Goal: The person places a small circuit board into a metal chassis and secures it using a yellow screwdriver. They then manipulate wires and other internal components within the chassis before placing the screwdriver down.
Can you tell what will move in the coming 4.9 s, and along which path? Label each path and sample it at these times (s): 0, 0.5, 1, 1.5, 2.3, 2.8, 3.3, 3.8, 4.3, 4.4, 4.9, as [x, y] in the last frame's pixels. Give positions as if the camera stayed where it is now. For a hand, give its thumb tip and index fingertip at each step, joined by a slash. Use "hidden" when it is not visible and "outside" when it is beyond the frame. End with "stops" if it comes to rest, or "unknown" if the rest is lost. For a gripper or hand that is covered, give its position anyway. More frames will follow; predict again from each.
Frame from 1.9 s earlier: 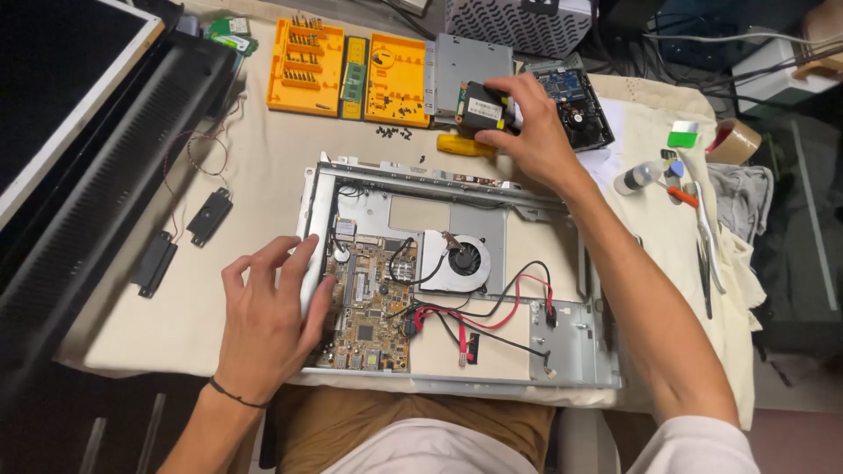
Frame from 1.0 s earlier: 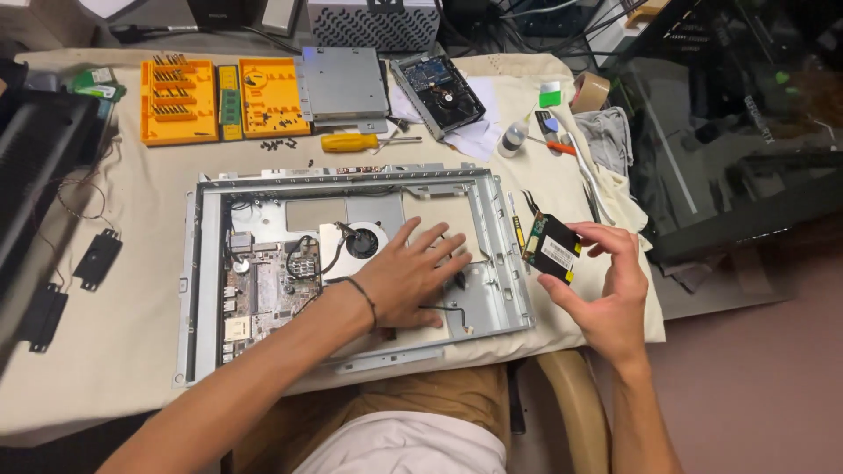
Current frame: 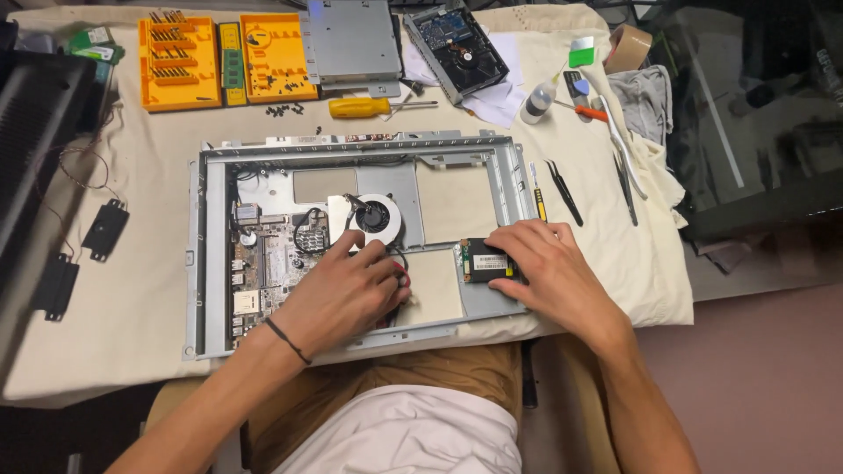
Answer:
yellow screwdriver: [373, 107] [373, 107] [373, 107] [373, 107] [373, 107] [373, 107] [373, 107] [373, 107] [373, 107] [373, 107] [335, 74]
red and black cables: [396, 284] [341, 276] [338, 277] [334, 274] [335, 277] [334, 276] [335, 276] [337, 276] [342, 275] [346, 275] [379, 264]
left hand: [407, 288]/[382, 290] [442, 284]/[441, 273] [448, 286]/[464, 278] [444, 284]/[456, 273] [444, 287]/[455, 270] [444, 287]/[456, 269] [444, 288]/[455, 269] [447, 286]/[446, 272] [440, 282]/[434, 279] [438, 279]/[434, 278] [444, 275]/[440, 282]
right hand: [496, 285]/[487, 245] [495, 279]/[487, 251] [494, 283]/[487, 255] [494, 281]/[487, 254] [499, 281]/[487, 240] [500, 281]/[491, 227] [499, 283]/[491, 228] [558, 196]/[562, 180] [460, 146]/[455, 141] [409, 103]/[397, 101] [340, 98]/[347, 82]

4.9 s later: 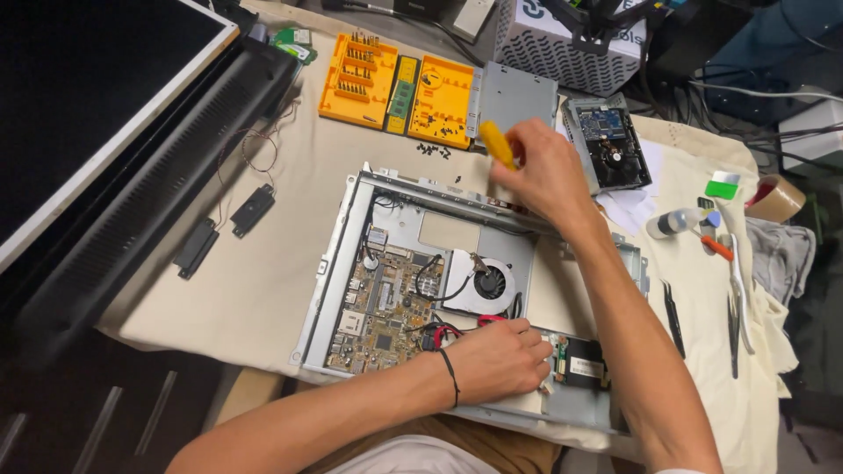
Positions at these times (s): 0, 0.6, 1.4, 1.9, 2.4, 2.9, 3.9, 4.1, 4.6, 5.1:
yellow screwdriver: [498, 145] [502, 133] [551, 158] [560, 157] [559, 162] [678, 258] [716, 403] [717, 406] [684, 375] [651, 356]
red and black cables: [469, 328] [473, 330] [475, 327] [475, 328] [475, 326] [502, 322] [558, 325] stops
tiny black screw: hidden hidden [488, 170] [498, 166] [499, 174] [523, 221] [589, 346] [592, 349] hidden hidden
left hand: [533, 366]/[526, 371] [535, 366]/[531, 371] [532, 365]/[535, 365] [532, 366]/[536, 365] [532, 366]/[535, 365] [572, 387]/[569, 371] [577, 349]/[587, 341] [579, 354]/[590, 344] [582, 421]/[571, 385] [573, 426]/[565, 379]
right hand: [496, 168]/[508, 156] [485, 137]/[507, 132] [530, 161]/[562, 147] [541, 158]/[573, 143] [538, 164]/[570, 149] [663, 254]/[697, 241] [707, 410]/[754, 404] [711, 406]/[754, 407] [663, 377]/[707, 364] [630, 362]/[666, 343]

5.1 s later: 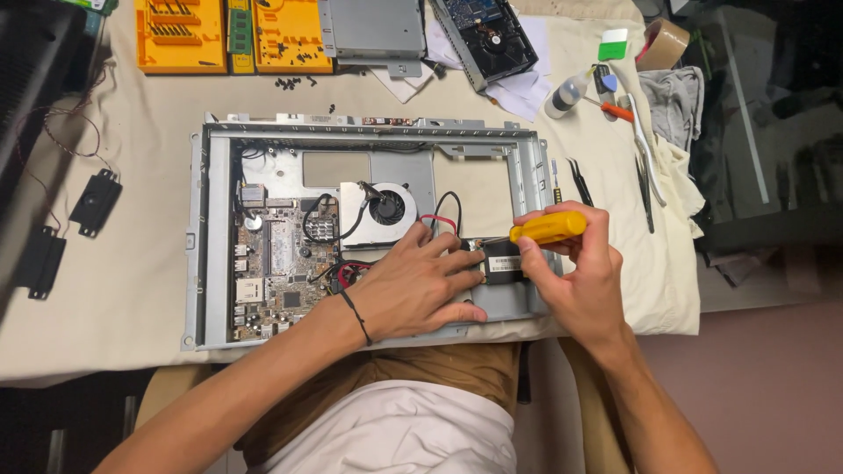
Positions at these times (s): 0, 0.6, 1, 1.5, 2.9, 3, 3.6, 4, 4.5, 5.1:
yellow screwdriver: [544, 229] [538, 229] [519, 222] [512, 215] [511, 221] [512, 222] stops
right hand: [523, 241]/[550, 211] [512, 243]/[553, 200] [503, 223]/[511, 179] [493, 219]/[507, 183] [524, 237]/[497, 211] [495, 239]/[499, 208] [512, 236]/[514, 216] [505, 233]/[506, 211] [514, 240]/[497, 179] [500, 226]/[515, 196]

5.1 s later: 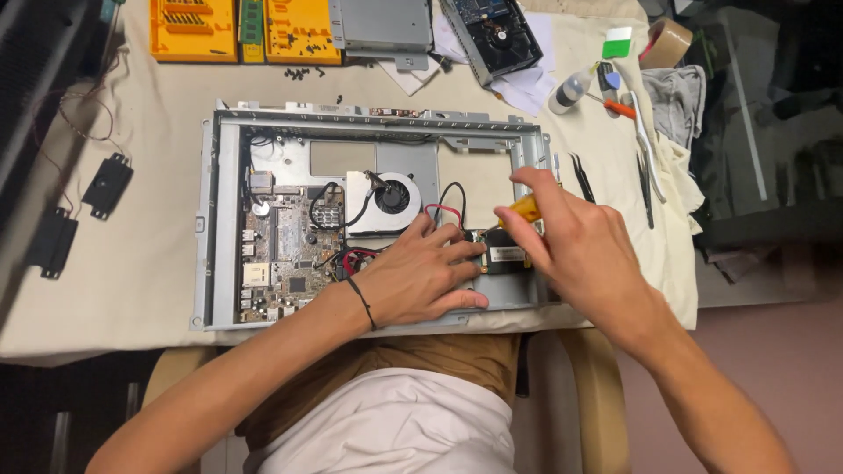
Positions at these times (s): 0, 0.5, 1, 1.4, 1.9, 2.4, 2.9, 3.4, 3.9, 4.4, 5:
yellow screwdriver: [522, 211] [521, 211] [526, 214] [519, 215] [525, 213] [528, 207] [525, 212] [526, 216] [517, 224] [529, 216] [503, 111]
right hand: [504, 214]/[519, 184] [505, 208]/[517, 176] [500, 216]/[528, 193] [517, 229]/[498, 174] [520, 220]/[514, 182] [509, 211]/[525, 183] [504, 211]/[529, 194] [504, 224]/[527, 203] [501, 240]/[518, 218] [513, 235]/[525, 205] [476, 119]/[525, 92]

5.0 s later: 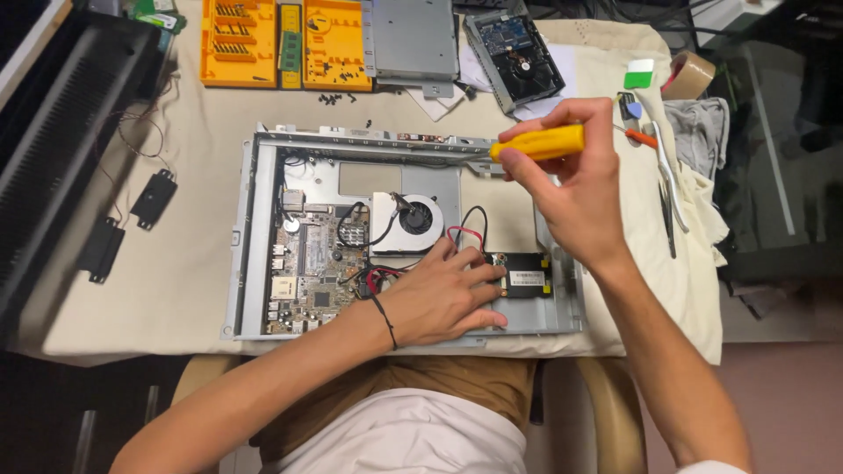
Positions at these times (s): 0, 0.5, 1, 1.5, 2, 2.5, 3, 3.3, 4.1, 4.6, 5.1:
small black circuit board with white label: [523, 275] [517, 271] [503, 271] [506, 268] [516, 270] [519, 273] [522, 275] stops
yellow screwdriver: [529, 145] [409, 57] [356, 63] [345, 65] [372, 61] [419, 73] [589, 183] [601, 216] [610, 265] [657, 285] [625, 276]
tiny black screw: hidden hidden hidden hidden hidden [348, 88] [465, 184] [473, 214] [496, 246] [573, 279] [565, 276]
left hand: [505, 324]/[493, 293] [507, 325]/[482, 296] [505, 319]/[478, 293] [505, 319]/[479, 295] [506, 315]/[479, 294] [505, 317]/[479, 294] [476, 231]/[480, 217] [473, 229]/[480, 208] [486, 247]/[494, 245] [519, 331]/[518, 291] [516, 331]/[510, 298]
right hand: [504, 151]/[552, 128] [398, 58]/[422, 43] [343, 68]/[363, 51] [330, 75]/[344, 55] [363, 64]/[386, 48] [413, 74]/[436, 61] [605, 182]/[638, 167] [613, 218]/[645, 203] [598, 278]/[655, 250] [643, 285]/[691, 262] [611, 279]/[641, 255]

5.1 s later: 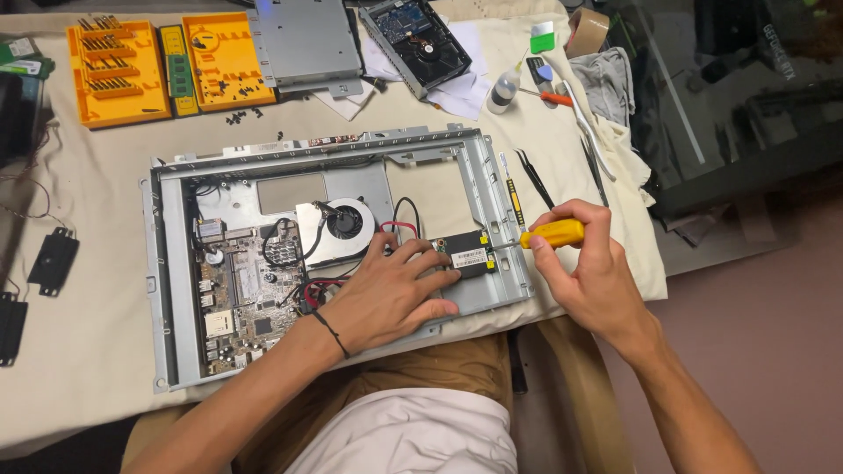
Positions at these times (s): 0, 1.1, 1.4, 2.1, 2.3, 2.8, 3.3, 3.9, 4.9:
yellow screwdriver: [547, 237] [521, 221] [514, 227] [512, 229] [509, 228] [512, 235] stops
right hand: [535, 243]/[556, 213] [513, 220]/[507, 186] [520, 234]/[501, 204] [508, 235]/[482, 203] [520, 241]/[484, 207] [522, 242]/[503, 237] [518, 242]/[501, 228] [514, 236]/[501, 231] [518, 242]/[499, 216]

